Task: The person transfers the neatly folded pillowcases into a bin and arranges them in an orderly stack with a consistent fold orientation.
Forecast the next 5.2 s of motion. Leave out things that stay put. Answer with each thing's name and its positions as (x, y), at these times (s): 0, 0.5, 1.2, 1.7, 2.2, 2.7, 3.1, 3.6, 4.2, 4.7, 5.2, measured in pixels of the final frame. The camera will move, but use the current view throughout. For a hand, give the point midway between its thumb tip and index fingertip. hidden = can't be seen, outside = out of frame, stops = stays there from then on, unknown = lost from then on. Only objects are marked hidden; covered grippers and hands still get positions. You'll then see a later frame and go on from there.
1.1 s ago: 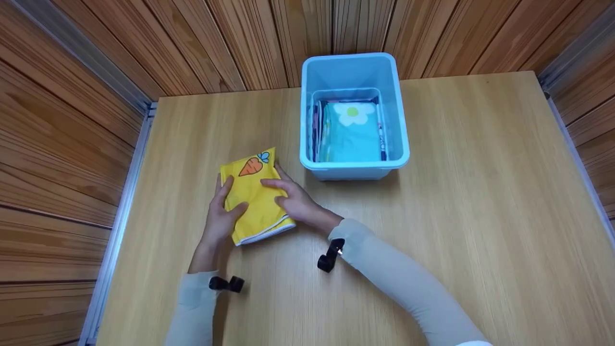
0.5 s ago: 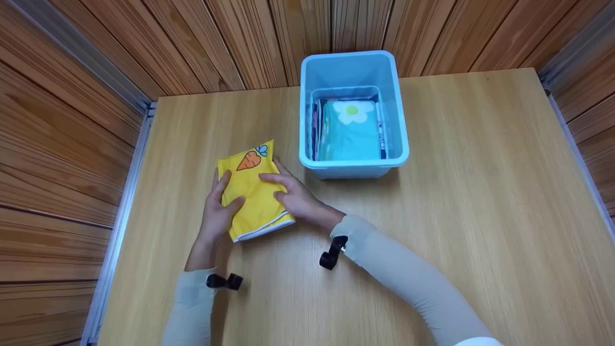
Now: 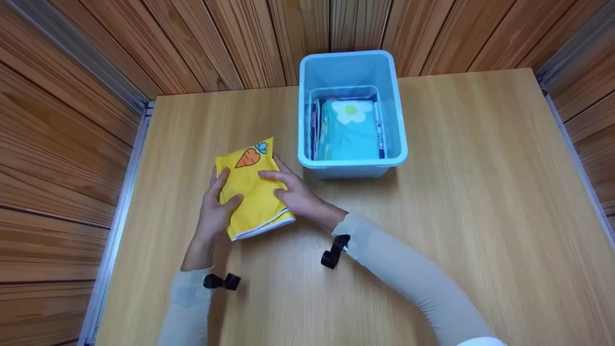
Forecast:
folded yellow pillowcase with carrot print: (253, 189) (251, 187) (248, 180) (246, 174) (243, 165) (247, 163) (256, 158) (274, 159) (289, 157) (302, 156) (318, 154)
left hand: (239, 180) (235, 177) (231, 170) (228, 163) (224, 155) (228, 151) (237, 146) (255, 145) (270, 143) (283, 140) (299, 137)
right hand: (270, 180) (268, 177) (266, 171) (263, 163) (262, 155) (267, 151) (276, 148) (295, 152) (312, 150) (325, 148) (343, 147)

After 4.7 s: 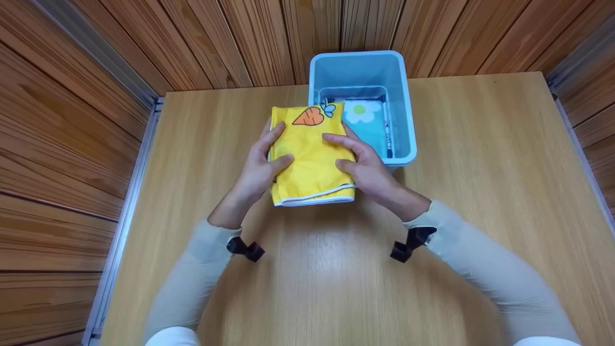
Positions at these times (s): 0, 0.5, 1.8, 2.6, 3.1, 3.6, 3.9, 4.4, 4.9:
folded yellow pillowcase with carrot print: (311, 155) (327, 153) (357, 150) (363, 138) (365, 126) (367, 115) (367, 110) (369, 100) (368, 96)
left hand: (293, 139) (309, 136) (339, 132) (344, 119) (345, 107) (347, 98) (347, 91) (349, 80) (348, 76)
right hand: (335, 147) (352, 146) (383, 144) (389, 133) (391, 121) (393, 111) (393, 105) (397, 94) (396, 88)

